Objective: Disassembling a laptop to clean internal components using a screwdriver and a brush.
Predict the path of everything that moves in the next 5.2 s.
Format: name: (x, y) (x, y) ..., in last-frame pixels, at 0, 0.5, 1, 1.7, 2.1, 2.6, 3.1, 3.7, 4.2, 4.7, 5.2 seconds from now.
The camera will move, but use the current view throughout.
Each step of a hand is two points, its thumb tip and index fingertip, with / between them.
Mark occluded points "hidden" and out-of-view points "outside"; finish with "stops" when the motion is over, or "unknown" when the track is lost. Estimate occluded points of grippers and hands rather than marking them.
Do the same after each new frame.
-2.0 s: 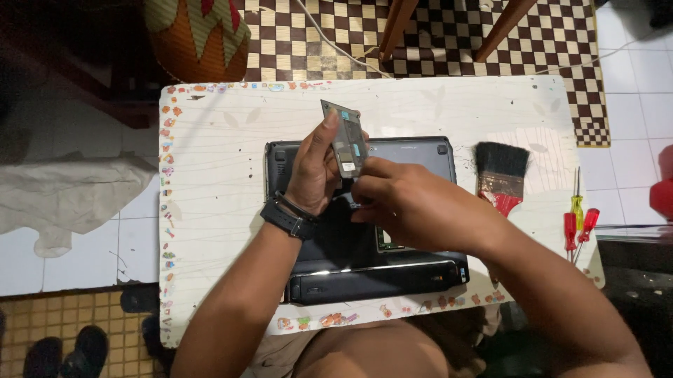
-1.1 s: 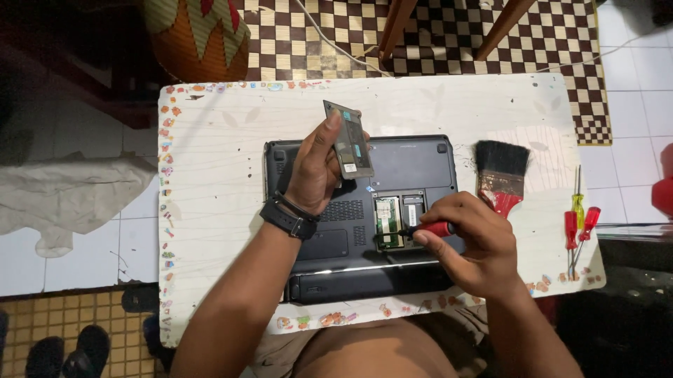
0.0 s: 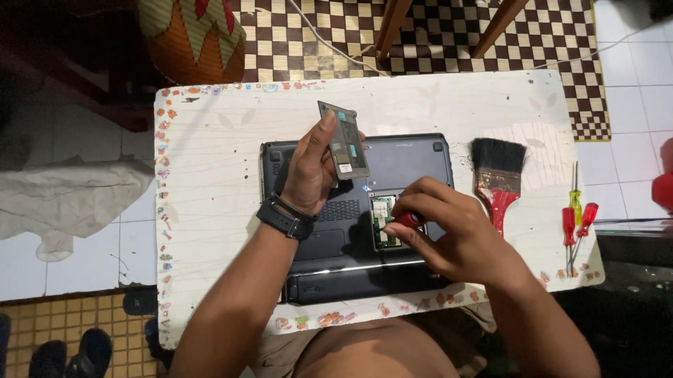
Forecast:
dark laptop access cover: (346, 141) (346, 139) (346, 140) (345, 140) (346, 140) (347, 139) (344, 141) (357, 155) (355, 172) (352, 175) (354, 160)
red screwdriver with dark end cap: (406, 220) (387, 218) (380, 221) (415, 211) (426, 204) (462, 201) (519, 230) (513, 267) (490, 235) (489, 225) (480, 240)
wide paintbrush with red handle: (497, 185) (497, 185) (497, 185) (497, 185) (497, 185) (497, 185) (497, 185) (474, 195) (426, 178) (418, 168) (406, 208)
left hand: (326, 121)/(355, 123) (327, 122)/(356, 127) (328, 122)/(355, 129) (331, 120)/(359, 133) (330, 119)/(356, 123) (332, 118)/(358, 124) (326, 120)/(355, 123) (330, 127)/(382, 116) (350, 136)/(384, 158) (343, 133)/(385, 164) (333, 131)/(392, 131)
right hand: (391, 226)/(390, 214) (373, 228)/(366, 216) (369, 232)/(365, 222) (402, 226)/(405, 209) (416, 207)/(425, 200) (454, 201)/(458, 194) (485, 224)/(509, 236) (469, 257)/(488, 232) (453, 233)/(452, 210) (452, 219)/(456, 190) (449, 249)/(444, 219)

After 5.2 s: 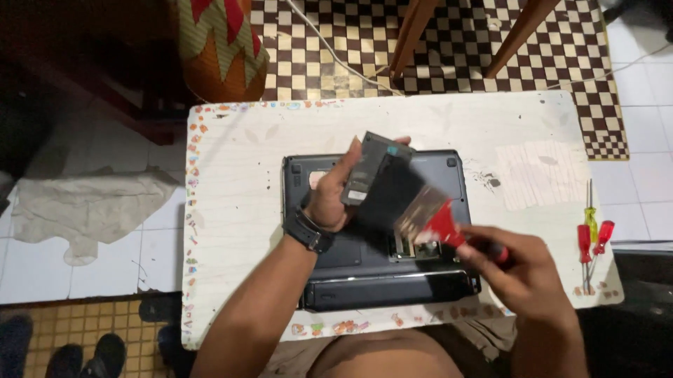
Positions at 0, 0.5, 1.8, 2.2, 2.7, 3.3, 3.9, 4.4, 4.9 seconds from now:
red screwdriver with dark end cap: (494, 250) (548, 246) (513, 251) (526, 275) (531, 275) (519, 264) (507, 253) (526, 244) (532, 234)
wide paintbrush with red handle: (423, 214) (485, 186) (451, 199) (447, 220) (443, 216) (411, 207) (417, 192) (442, 178) (458, 165)
left hand: (355, 143)/(409, 144) (360, 149)/(415, 150) (355, 146)/(409, 139) (357, 149)/(410, 148) (376, 194)/(361, 154) (367, 151)/(388, 184) (359, 154)/(387, 183) (376, 192)/(358, 153) (338, 141)/(397, 134)
right hand: (464, 258)/(459, 229) (512, 239)/(511, 215) (485, 248)/(485, 221) (487, 271)/(481, 243) (492, 267)/(478, 238) (476, 272)/(463, 223) (465, 252)/(460, 216) (483, 235)/(490, 202) (494, 221)/(500, 198)

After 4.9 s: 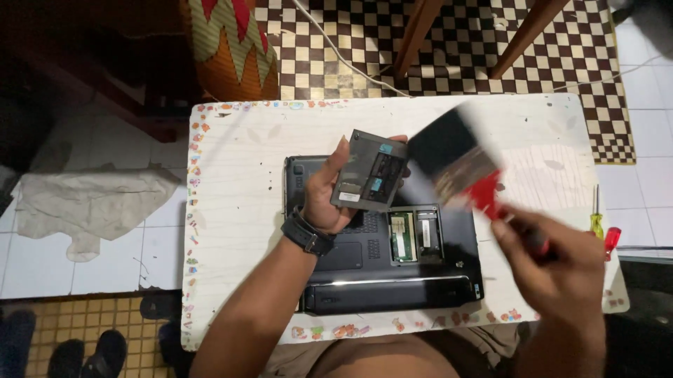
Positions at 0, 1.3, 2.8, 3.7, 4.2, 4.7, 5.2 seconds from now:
red screwdriver with dark end cap: (537, 244) (515, 266) (486, 250) (511, 244) (525, 247) (539, 249) (600, 237)
wide paintbrush with red handle: (466, 176) (433, 222) (401, 207) (418, 197) (444, 199) (454, 201) (559, 166)
left hand: (341, 145)/(401, 138) (340, 142)/(399, 140) (354, 145)/(406, 142) (355, 142)/(408, 144) (347, 138)/(400, 135) (343, 136)/(399, 135) (353, 141)/(397, 133)
right hand: (498, 230)/(505, 206) (482, 271)/(474, 237) (456, 257)/(446, 228) (467, 241)/(459, 217) (485, 245)/(478, 222) (496, 248)/(491, 225) (568, 215)/(577, 204)

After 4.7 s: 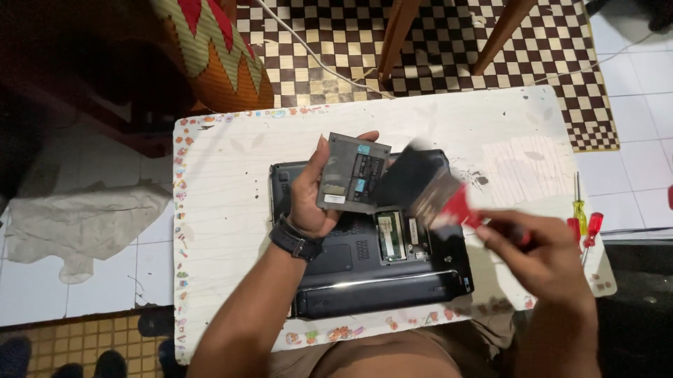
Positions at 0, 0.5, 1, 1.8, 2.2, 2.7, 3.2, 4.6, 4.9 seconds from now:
dark laptop access cover: (353, 173) (357, 172) (367, 189) (382, 206) (400, 214) (419, 229) (431, 218) (419, 230) (415, 231)
red screwdriver with dark end cap: (520, 237) (581, 221) (520, 246) (514, 260) (460, 271) (479, 256) (498, 245) (469, 218) (461, 217)
wide paintbrush with red handle: (436, 196) (536, 156) (496, 192) stops
left hand: (321, 140)/(377, 135) (331, 144)/(376, 133) (362, 168)/(377, 155) (376, 204)/(403, 156) (402, 217)/(408, 174) (417, 204)/(415, 195) (381, 174)/(401, 169) (390, 200)/(396, 200) (386, 205)/(391, 205)
right hand: (480, 239)/(474, 217) (549, 202)/(557, 191) (501, 235)/(512, 221) (482, 252)/(485, 234) (411, 274)/(422, 227) (449, 237)/(439, 227) (464, 229)/(460, 226) (442, 209)/(435, 194) (436, 213)/(428, 198)

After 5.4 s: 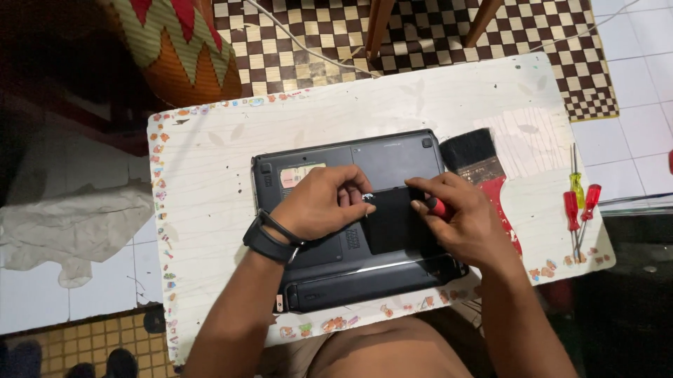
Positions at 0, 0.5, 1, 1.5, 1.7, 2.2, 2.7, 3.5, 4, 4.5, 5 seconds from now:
red screwdriver with dark end cap: (436, 207) (428, 202) (424, 205) (423, 209) (446, 193) (456, 169) (449, 172) (434, 174) (431, 172) (431, 178) (434, 177)
left hand: (366, 209)/(368, 195) (364, 209)/(365, 191) (361, 212)/(363, 195) (366, 219)/(369, 199) (370, 216)/(368, 198) (384, 221)/(386, 188) (382, 221)/(383, 193) stops
right hand: (417, 208)/(408, 183) (411, 208)/(404, 182) (410, 207)/(403, 184) (412, 211)/(404, 188) (433, 198)/(433, 180) (449, 162)/(452, 154) (441, 164)/(444, 158) (451, 182)/(442, 136) (423, 178)/(425, 144) (434, 137)/(481, 192) (420, 166)/(447, 187)

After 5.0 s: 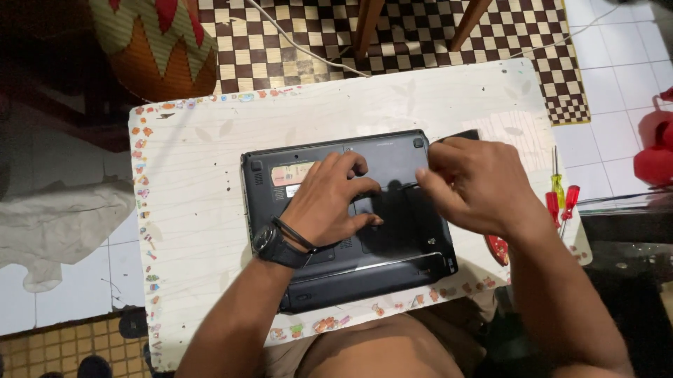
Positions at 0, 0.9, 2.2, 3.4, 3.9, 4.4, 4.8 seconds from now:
red screwdriver with dark end cap: (428, 178) (435, 176) (375, 186) hidden (369, 179) (366, 178) (372, 176)
left hand: (377, 220)/(375, 194) (374, 221)/(374, 195) (360, 216)/(354, 176) (362, 216)/(352, 171) (366, 190)/(361, 195) (362, 191)/(368, 187) (358, 193)/(364, 196)
right hand: (415, 166)/(440, 187) (419, 173)/(417, 149) (382, 189)/(371, 177) (356, 189)/(407, 185) (378, 197)/(362, 182) (373, 184)/(371, 175) (375, 185)/(381, 172)

